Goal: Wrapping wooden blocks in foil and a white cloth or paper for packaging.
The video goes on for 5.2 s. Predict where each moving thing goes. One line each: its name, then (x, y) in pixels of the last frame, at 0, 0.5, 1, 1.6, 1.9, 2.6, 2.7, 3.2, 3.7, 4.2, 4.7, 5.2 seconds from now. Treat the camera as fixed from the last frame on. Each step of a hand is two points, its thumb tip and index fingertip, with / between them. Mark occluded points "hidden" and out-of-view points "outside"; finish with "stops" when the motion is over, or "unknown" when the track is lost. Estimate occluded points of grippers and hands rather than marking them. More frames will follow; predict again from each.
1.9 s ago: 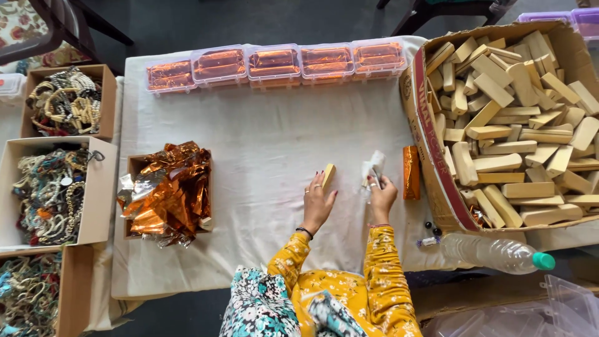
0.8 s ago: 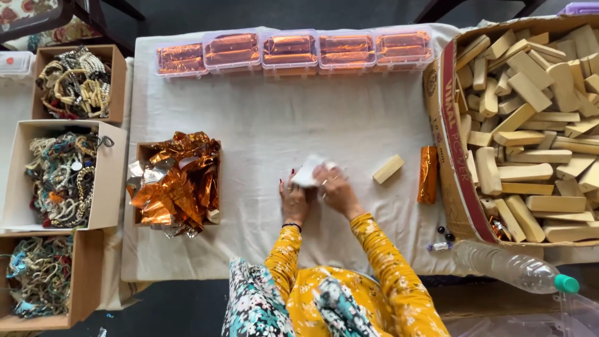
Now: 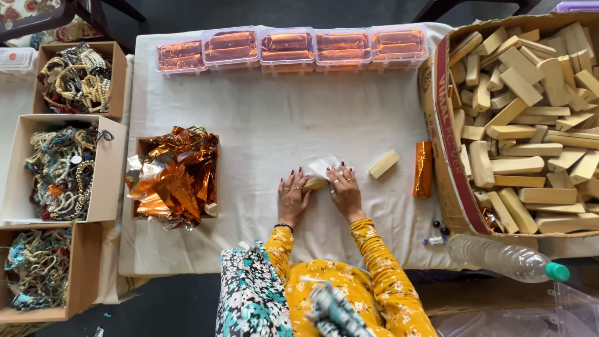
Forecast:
white cloth: (324, 168) (331, 169) (320, 176) (321, 175) (320, 175) (323, 182) (319, 183) (324, 183) (315, 183) (317, 170) (314, 180) (303, 173)
grooved wooden block: (314, 184) (312, 185) (306, 189) (308, 189) (308, 189) (307, 186) (308, 186) (312, 187) hidden hidden hidden (295, 173)
left hand: (310, 192)/(305, 177) (309, 193)/(303, 181) (309, 193)/(302, 182) (307, 193)/(303, 182) (309, 193)/(303, 181) (307, 192)/(304, 182) (305, 192)/(303, 181) (307, 186)/(304, 180) (306, 171)/(316, 165) (313, 174)/(322, 160) (313, 199)/(308, 174) (308, 189)/(290, 159)
right hand: (331, 183)/(327, 170) (326, 188)/(327, 170) (321, 193)/(320, 177) (328, 190)/(320, 178) (325, 193)/(317, 180) (330, 189)/(325, 185) (327, 191)/(319, 183) (327, 184)/(326, 178) (317, 187)/(311, 174) (328, 180)/(327, 152) (321, 193)/(323, 164) (311, 183)/(309, 177)

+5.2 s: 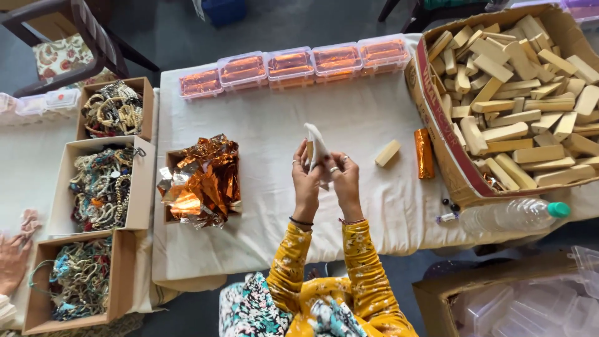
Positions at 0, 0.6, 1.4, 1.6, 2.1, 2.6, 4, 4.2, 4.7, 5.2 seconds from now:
white cloth: (317, 150) (313, 155) (329, 146) (341, 130) (345, 119) (345, 121) (341, 130) stops
grooved wooden block: (310, 152) (318, 139) (329, 122) (339, 161) (350, 139) (358, 140) (354, 132) stops
left hand: (323, 163)/(305, 141) (296, 148)/(301, 138) (324, 134)/(330, 120) (332, 145)/(344, 137) (347, 151)/(346, 131) (359, 150)/(359, 130) (353, 141)/(351, 121) (357, 143)/(352, 122) (358, 145)/(352, 127) (352, 149)/(347, 129)
right hand: (325, 157)/(322, 154) (341, 142)/(338, 135) (336, 133)/(327, 136) (345, 132)/(341, 112) (363, 122)/(358, 106) (372, 123)/(359, 119) (359, 131)/(342, 125) (364, 127)/(347, 121) (365, 129)/(355, 119) (358, 129)/(345, 126)

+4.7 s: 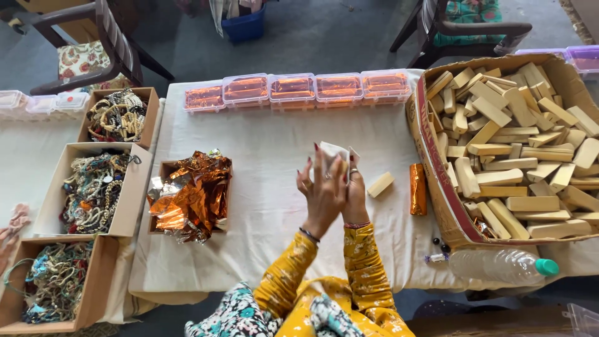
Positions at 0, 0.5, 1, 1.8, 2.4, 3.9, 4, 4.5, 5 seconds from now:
white cloth: (333, 155) (329, 155) (324, 155) (328, 159) (320, 158) (329, 159) (325, 158) (328, 155) (331, 162)
left hand: (342, 176)/(338, 157) (336, 180)/(333, 159) (337, 167)/(332, 147) (335, 168)/(328, 145) (335, 178)/(332, 155) (338, 193)/(342, 168) (333, 186)/(337, 161) (337, 181)/(335, 158) (326, 181)/(325, 160)
right hand: (354, 160)/(345, 149) (348, 159)/(335, 154) (346, 169)/(331, 155) (342, 170)/(329, 158) (344, 160)/(330, 152) (349, 161)/(332, 157) (346, 163)/(332, 154) (347, 161)/(332, 154) (343, 159)/(337, 151)

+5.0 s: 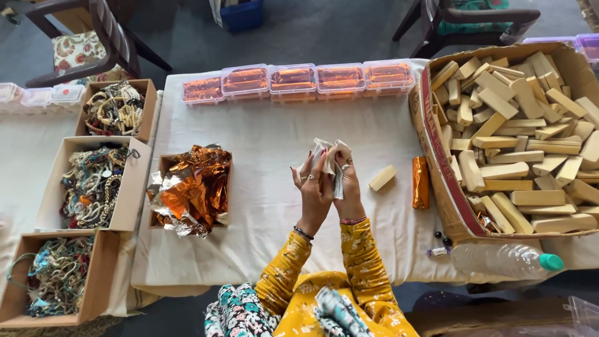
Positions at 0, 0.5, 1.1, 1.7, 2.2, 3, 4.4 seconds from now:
white cloth: (331, 157) (312, 155) (344, 174) (340, 177) (342, 176) (344, 172) (341, 171)
grooved wooden block: hidden (330, 157) (329, 178) (329, 195) (330, 194) (332, 189) (333, 196)
left hand: (326, 176)/(325, 155) (328, 168)/(322, 148) (334, 181)/(328, 187) (323, 182)/(327, 207) (324, 183)/(327, 206) (323, 174)/(326, 181) (326, 188)/(333, 208)
right hand: (343, 153)/(337, 145) (346, 156)/(331, 143) (358, 152)/(347, 150) (350, 154)/(340, 154) (352, 152)/(343, 155) (363, 154)/(348, 155) (352, 155)/(339, 165)

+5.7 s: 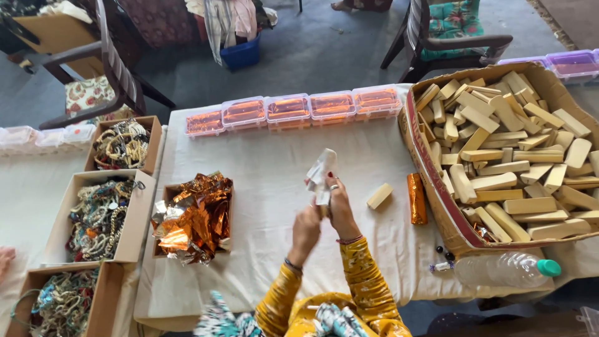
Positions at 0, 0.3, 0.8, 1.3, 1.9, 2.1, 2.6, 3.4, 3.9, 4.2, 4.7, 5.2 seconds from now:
white cloth: (321, 174) (322, 164) (320, 164) (312, 165) (309, 165) (316, 160) (311, 175) (301, 175) (283, 183) (315, 181) (331, 192) (340, 209)
grooved wooden block: (323, 208) (324, 204) (318, 207) (312, 205) (306, 197) (303, 195) (306, 200) (306, 200) (283, 163) hidden hidden hidden
left hand: (319, 209)/(315, 210) (312, 199)/(323, 214) (306, 202)/(319, 215) (300, 198)/(315, 215) (297, 195)/(311, 202) (292, 190)/(304, 209) (295, 193)/(304, 214) (295, 190)/(303, 212) (301, 190)/(298, 179) (325, 210)/(318, 213) (311, 222)/(295, 207) (299, 238)/(289, 219)
right hand: (331, 176)/(316, 173) (335, 172)/(316, 169) (331, 172)/(312, 179) (325, 179)/(307, 177) (316, 186)/(310, 175) (325, 178)/(327, 170) (324, 183)/(325, 177) (314, 185)/(310, 182) (298, 197)/(297, 191) (327, 173)/(318, 164) (331, 193)/(335, 185) (348, 199)/(349, 198)

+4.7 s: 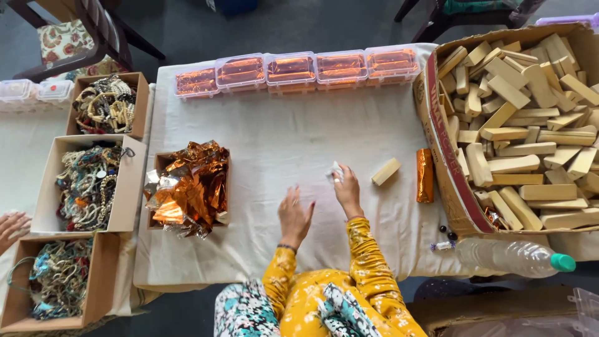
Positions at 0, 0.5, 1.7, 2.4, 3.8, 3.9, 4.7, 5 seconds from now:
white cloth: (336, 172) (344, 189) hidden (395, 224) stops
pale wooden block: (386, 171) (386, 171) (392, 177) (346, 190) (338, 193) stops
crumpled copper foil sheets: (188, 188) (188, 188) (188, 188) (188, 188) (205, 185) stops
left hand: (314, 203)/(297, 187) (301, 217)/(290, 198) (305, 227)/(295, 208) (275, 241)/(260, 225) (223, 183)/(216, 173) (224, 184)/(218, 171) (186, 202)/(177, 199) (181, 195)/(178, 197)
right hand: (335, 172)/(340, 163) (353, 177)/(353, 175) (378, 182)/(397, 167) (323, 209)/(326, 189) (227, 212)/(224, 211) (229, 213)/(225, 212) (216, 209)/(213, 189) (222, 208)/(217, 190)

